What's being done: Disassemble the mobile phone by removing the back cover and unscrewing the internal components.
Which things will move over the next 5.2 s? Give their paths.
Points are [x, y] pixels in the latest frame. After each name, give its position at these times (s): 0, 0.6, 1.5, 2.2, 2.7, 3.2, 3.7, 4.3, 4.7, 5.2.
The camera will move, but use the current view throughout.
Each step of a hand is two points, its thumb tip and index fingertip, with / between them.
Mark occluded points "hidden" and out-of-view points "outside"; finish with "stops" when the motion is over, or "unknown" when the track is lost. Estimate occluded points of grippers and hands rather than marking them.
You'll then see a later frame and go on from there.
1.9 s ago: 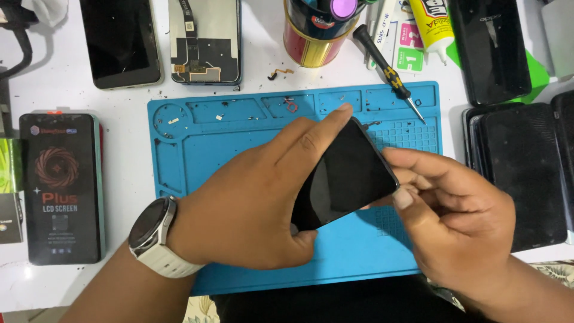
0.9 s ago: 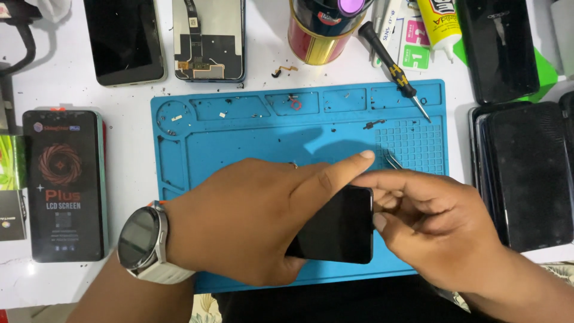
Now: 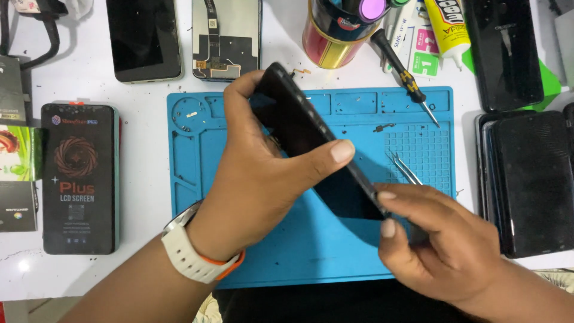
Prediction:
black Xiaomi phone body with battery: [318, 144] [312, 156] [293, 185] [257, 156] [259, 168] [275, 176] [260, 169] [261, 169] [257, 166] [257, 161]
black phone back cover: [330, 139] [335, 143] [354, 170] [343, 195] [341, 198] [359, 190] [366, 194] [381, 202] [342, 219] [319, 213]
curved silver tweezers: [410, 174] [410, 174] [410, 174] [410, 174] [410, 174] hidden hidden [429, 157] [429, 177] [429, 177]
left hand: [343, 149]/[278, 77] [351, 171]/[294, 80] [302, 141]/[322, 93] [236, 103]/[262, 54] [253, 106]/[277, 74] [272, 118]/[299, 88] [243, 105]/[272, 72] [247, 110]/[274, 74] [245, 107]/[271, 72] [241, 103]/[267, 69]
right hand: [389, 225]/[388, 195] [380, 227]/[382, 173] [382, 201]/[399, 175] [367, 218]/[363, 213] [370, 190]/[380, 176] [398, 162]/[395, 149] [340, 213]/[344, 168] [355, 224]/[360, 176] [318, 236]/[322, 189] [280, 285]/[294, 197]

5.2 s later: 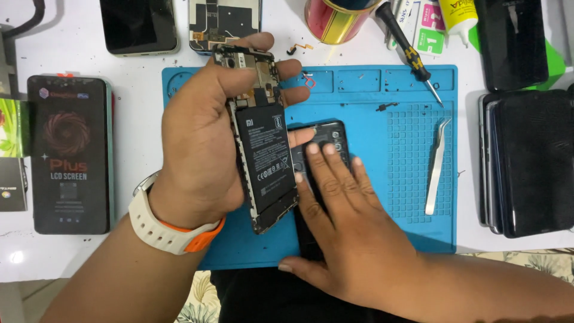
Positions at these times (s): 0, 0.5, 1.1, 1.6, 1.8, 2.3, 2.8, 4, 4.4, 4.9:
black Xiaomi phone body with battery: [259, 136] [252, 131] [242, 125] [223, 117] [224, 114] [221, 111] [214, 107] [198, 101] [196, 101] [202, 98]
black phone back cover: [323, 190] [336, 199] [398, 162] [393, 170] stops
left hand: [244, 72]/[270, 39] [232, 69]/[261, 30] [219, 60]/[245, 20] [190, 47]/[219, 23] [187, 47]/[221, 25] [185, 46]/[215, 25] [168, 41]/[214, 26] [148, 29]/[202, 21] [147, 38]/[192, 25] [154, 35]/[194, 25]
right hand: [281, 266]/[296, 177] [315, 264]/[302, 201] [365, 217]/[384, 165] [334, 147]/[326, 141] [333, 143]/[336, 151] [367, 89]/[379, 83] [311, 125]/[300, 113] [268, 225]/[269, 230] [269, 222]/[272, 229] [287, 270]/[266, 265]

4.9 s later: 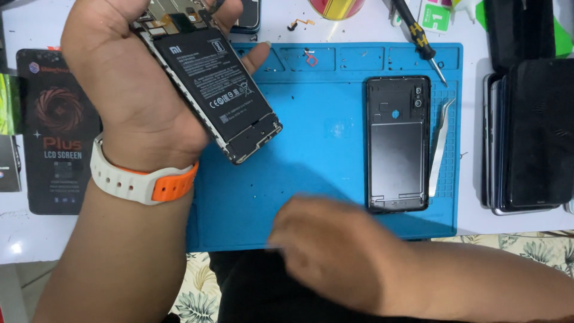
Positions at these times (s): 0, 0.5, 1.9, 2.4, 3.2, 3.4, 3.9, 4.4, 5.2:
black Xiaomi phone body with battery: [199, 67] [201, 67] [225, 83] [243, 89] [280, 117] [281, 114] [283, 119] [282, 111] [276, 120]
black phone back cover: [397, 144] [397, 144] [373, 152] [350, 152] stops
black and yellow screwdriver: [416, 34] [416, 34] [416, 34] [416, 34] [419, 36] [413, 39] [399, 37] [393, 44] [426, 8]
left hand: outside outside [185, 8]/outside [202, 10]/outside [257, 42]/[281, 17] [257, 43]/[281, 16] [259, 56]/[277, 22] [255, 38]/[272, 17] [252, 55]/[273, 25]
right hand: [288, 250]/[266, 245] [265, 209]/[254, 201] [319, 196]/[348, 139] [353, 144]/[382, 72] [413, 59]/[421, 16] [391, 51]/[395, 19] [383, 46]/[386, 30] [374, 58]/[379, 37] [409, 30]/[411, 12]

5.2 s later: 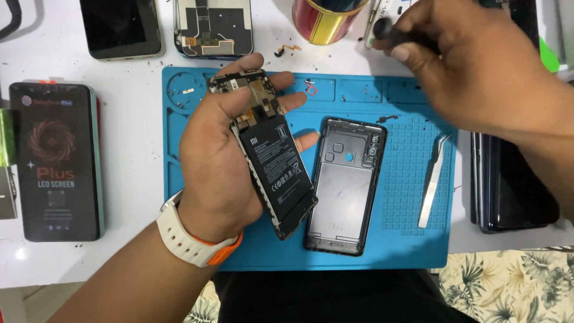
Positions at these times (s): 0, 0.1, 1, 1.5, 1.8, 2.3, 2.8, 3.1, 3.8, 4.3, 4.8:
black Xiaomi phone body with battery: [266, 151] [266, 153] [257, 148] [261, 149] [269, 139] [285, 124] [260, 101] [251, 112] [302, 146] [307, 180] [310, 189]
black phone back cover: [345, 186] [345, 186] [345, 186] [345, 186] [345, 186] [345, 186] [345, 186] [349, 169] [376, 167] [375, 171] [375, 175]
black and yellow screwdriver: [413, 39] [425, 27] [401, 76] [372, 174] [398, 159] [392, 172] [416, 139] [380, 143] [417, 134] [405, 150] [427, 147]
left hand: [240, 92]/[263, 58] [242, 93]/[262, 59] [232, 84]/[256, 53] [237, 78]/[274, 49] [237, 75]/[283, 50] [252, 70]/[310, 56] [230, 46]/[223, 39] [239, 49]/[223, 36] [309, 131]/[283, 62] [312, 172]/[298, 127] [311, 181]/[299, 134]
right hand: [397, 57]/[399, 40] [414, 43]/[410, 35] [395, 96]/[395, 69] [375, 178]/[369, 153] [381, 164]/[379, 139] [359, 180]/[360, 144] [384, 137]/[385, 117] [387, 148]/[380, 111] [408, 132]/[418, 97] [415, 156]/[409, 104] [378, 162]/[392, 109]

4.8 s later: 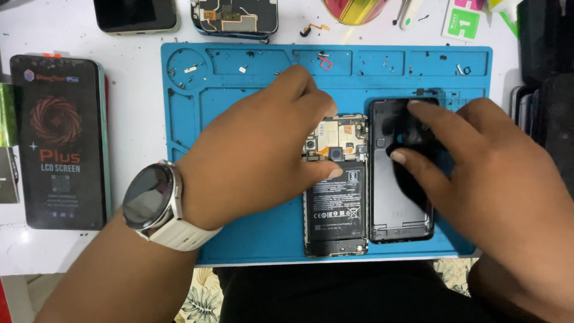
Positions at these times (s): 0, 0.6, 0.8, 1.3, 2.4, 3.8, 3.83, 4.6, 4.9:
black and yellow screwdriver: [467, 142] [523, 138] [549, 136] [454, 159] [414, 167] [426, 174] [430, 175] [421, 167] [417, 171]
left hand: [333, 174]/[322, 123] [333, 175]/[323, 125] [332, 174]/[325, 125] [332, 140]/[325, 109] [316, 110]/[311, 107] [315, 106]/[312, 107] [315, 106]/[312, 107] [319, 110]/[317, 105] [320, 110]/[318, 107]
right hand: [403, 157]/[423, 100] [408, 164]/[425, 111] [501, 132]/[480, 110] [452, 146]/[433, 152] [412, 187]/[424, 156] [440, 188]/[459, 131] [438, 190]/[464, 128] [416, 176]/[453, 153] [423, 196]/[481, 159]

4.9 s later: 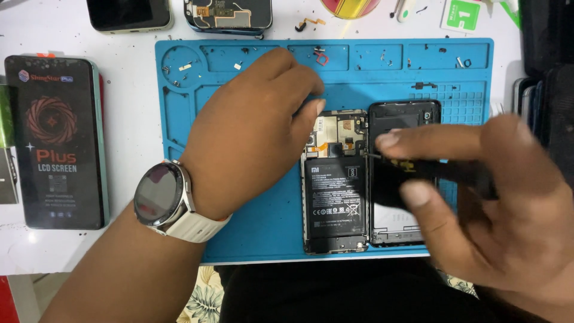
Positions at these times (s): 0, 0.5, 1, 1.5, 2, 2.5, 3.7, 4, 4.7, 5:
black and yellow screwdriver: [413, 167] [406, 169] [405, 174] [404, 172] [401, 173] [404, 174] [424, 186] [436, 183] [424, 172] [438, 177]
left hand: [315, 106]/[313, 103] [316, 106]/[312, 104] [319, 108]/[314, 102] [320, 109]/[314, 100] [328, 115]/[323, 101] [344, 163]/[356, 143] [363, 164]/[358, 155] [358, 162]/[347, 160] [350, 168]/[351, 160] [357, 170]/[345, 161]
right hand: [419, 192]/[476, 153] [404, 190]/[413, 158] [400, 201]/[410, 164] [398, 205]/[453, 162] [394, 199]/[410, 162] [394, 196]/[422, 177] [414, 208]/[449, 172] [419, 195]/[480, 171] [403, 196]/[507, 173] [414, 183]/[535, 159]

